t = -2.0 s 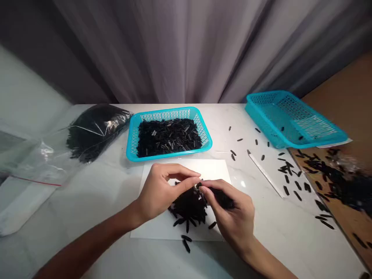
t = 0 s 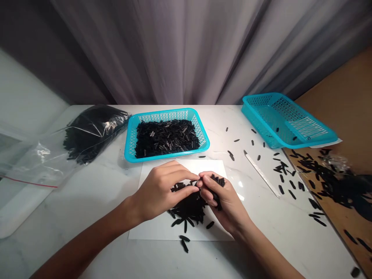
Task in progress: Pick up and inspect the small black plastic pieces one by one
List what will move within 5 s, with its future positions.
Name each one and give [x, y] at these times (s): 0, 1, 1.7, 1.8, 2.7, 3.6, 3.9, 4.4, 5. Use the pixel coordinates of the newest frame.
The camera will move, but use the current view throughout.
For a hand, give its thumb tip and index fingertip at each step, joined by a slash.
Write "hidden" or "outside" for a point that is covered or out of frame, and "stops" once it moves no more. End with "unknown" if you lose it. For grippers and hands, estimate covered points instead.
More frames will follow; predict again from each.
pile of black plastic pieces: [188, 208] [188, 208] [188, 208] [188, 208] [188, 208] [188, 208] [180, 206] [178, 211] [190, 207]
small handful of black plastic pieces: [216, 188] [222, 191] [224, 193] [225, 193] [227, 195] [197, 197] hidden hidden hidden
small black plastic piece: hidden [198, 183] [200, 184] [200, 185] [202, 189] hidden hidden hidden hidden
left hand: [199, 187]/[201, 182] [194, 183]/[195, 181] [196, 187]/[194, 185] [197, 189]/[194, 186] [198, 193]/[196, 187] [168, 148]/[169, 144] [178, 160]/[178, 158] [160, 205]/[160, 176] [190, 242]/[192, 186]
right hand: [203, 174]/[200, 178] [202, 183]/[198, 183] [202, 187]/[201, 187] [203, 186]/[202, 187] [205, 188]/[203, 189] [186, 192]/[183, 188] [173, 212]/[169, 197] [194, 197]/[167, 195] [206, 154]/[203, 155]

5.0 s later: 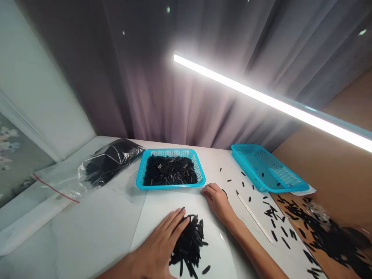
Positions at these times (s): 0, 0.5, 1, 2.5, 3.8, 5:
pile of black plastic pieces: [188, 242] [193, 230] [189, 242] [178, 246] [195, 230] [195, 230]
large handful of black plastic pieces: hidden hidden hidden [194, 215] [209, 218] [214, 227]
left hand: outside/[191, 219] [189, 242]/[196, 218] [189, 256]/[192, 215] [174, 217]/[177, 209] [193, 211]/[197, 211] [196, 213]/[197, 214]
right hand: [204, 190]/[202, 190] [216, 183]/[215, 175] [214, 206]/[211, 192] [184, 209]/[184, 212] [199, 208]/[194, 219] [203, 216]/[195, 226]

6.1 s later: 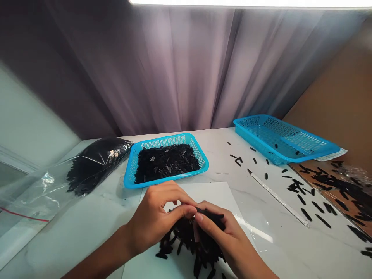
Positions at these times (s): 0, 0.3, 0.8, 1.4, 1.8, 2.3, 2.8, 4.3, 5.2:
large handful of black plastic pieces: [213, 223] [216, 220] [217, 222] [217, 222] [214, 229] [216, 224] [217, 224] [218, 228] [210, 228]
left hand: [195, 206]/[198, 208] [193, 206]/[196, 205] [195, 206]/[195, 208] [172, 174]/[173, 168] [196, 216]/[210, 214] [194, 208]/[195, 208] [194, 210]/[198, 214] [193, 216]/[197, 214] [181, 191]/[188, 179]
right hand: [195, 210]/[192, 226] [202, 202]/[197, 214] [201, 205]/[197, 214] [202, 202]/[194, 213] [197, 212]/[190, 228] [200, 207]/[190, 216] [200, 209]/[193, 216] [205, 206]/[206, 232] [189, 224]/[195, 238]

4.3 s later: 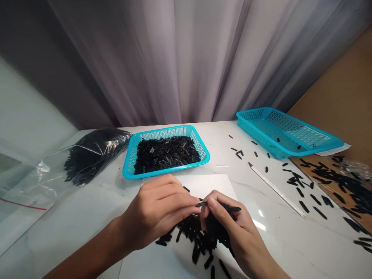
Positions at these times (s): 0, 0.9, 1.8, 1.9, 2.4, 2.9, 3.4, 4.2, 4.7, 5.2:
large handful of black plastic pieces: [220, 219] [211, 219] [217, 210] [218, 210] [222, 211] [225, 212] [220, 211] [221, 212] [226, 212] [231, 214]
left hand: [193, 207]/[198, 205] [182, 182]/[189, 170] [187, 202]/[189, 206] [187, 201]/[190, 205] [190, 205]/[191, 206] [191, 202]/[191, 203] [173, 167]/[174, 167] [191, 199]/[193, 198] [192, 201]/[194, 200] [192, 201]/[197, 202]
right hand: [207, 197]/[206, 222] [189, 215]/[195, 228] [196, 207]/[194, 207] [196, 205]/[194, 205] [200, 202]/[198, 204] [201, 201]/[200, 206] [199, 202]/[195, 202] [200, 200]/[196, 202] [203, 201]/[198, 200] [205, 202]/[202, 202]

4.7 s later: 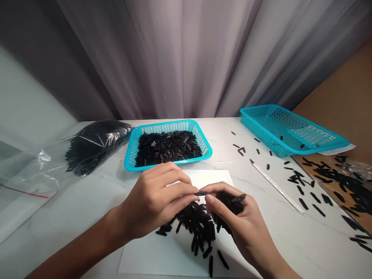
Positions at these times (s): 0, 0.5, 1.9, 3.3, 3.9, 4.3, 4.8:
large handful of black plastic pieces: [228, 206] [233, 208] [225, 204] [212, 208] [227, 204] [229, 205] [218, 205]
left hand: [194, 194]/[197, 193] [195, 194]/[199, 195] [194, 193]/[196, 194] [196, 205]/[203, 205] [192, 191]/[196, 189] [195, 195]/[198, 192] [172, 155]/[163, 127]
right hand: [205, 194]/[200, 194] [207, 195]/[203, 196] [202, 192]/[199, 194] [189, 208]/[185, 198] [203, 192]/[203, 192] [205, 193]/[205, 196] [194, 201]/[192, 193]

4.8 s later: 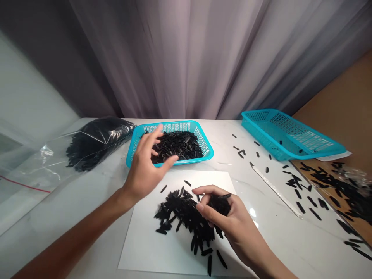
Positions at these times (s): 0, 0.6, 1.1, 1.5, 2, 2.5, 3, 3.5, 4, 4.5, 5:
large handful of black plastic pieces: [220, 205] [216, 209] [216, 208] [217, 206] [226, 205] [230, 206] [229, 207] [224, 212] [230, 205] [229, 203] [226, 209]
small black plastic piece: hidden hidden hidden hidden [202, 193] [205, 193] [196, 174] hidden hidden hidden hidden
left hand: [175, 154]/[168, 126] [203, 205]/[205, 206] [201, 196]/[204, 198] [200, 196]/[204, 196] [202, 196]/[200, 193] [200, 196]/[202, 194] [189, 173]/[190, 174] [203, 207]/[215, 203] [201, 194]/[204, 195] [200, 191]/[205, 191] [178, 157]/[182, 148]
right hand: [197, 199]/[194, 192] [194, 210]/[191, 185] [194, 205]/[190, 197] [197, 203]/[192, 198] [206, 190]/[203, 196] [209, 189]/[210, 205] [209, 189]/[205, 200] [201, 207]/[197, 209] [207, 193]/[203, 190] [206, 194]/[204, 192] [209, 187]/[197, 185]

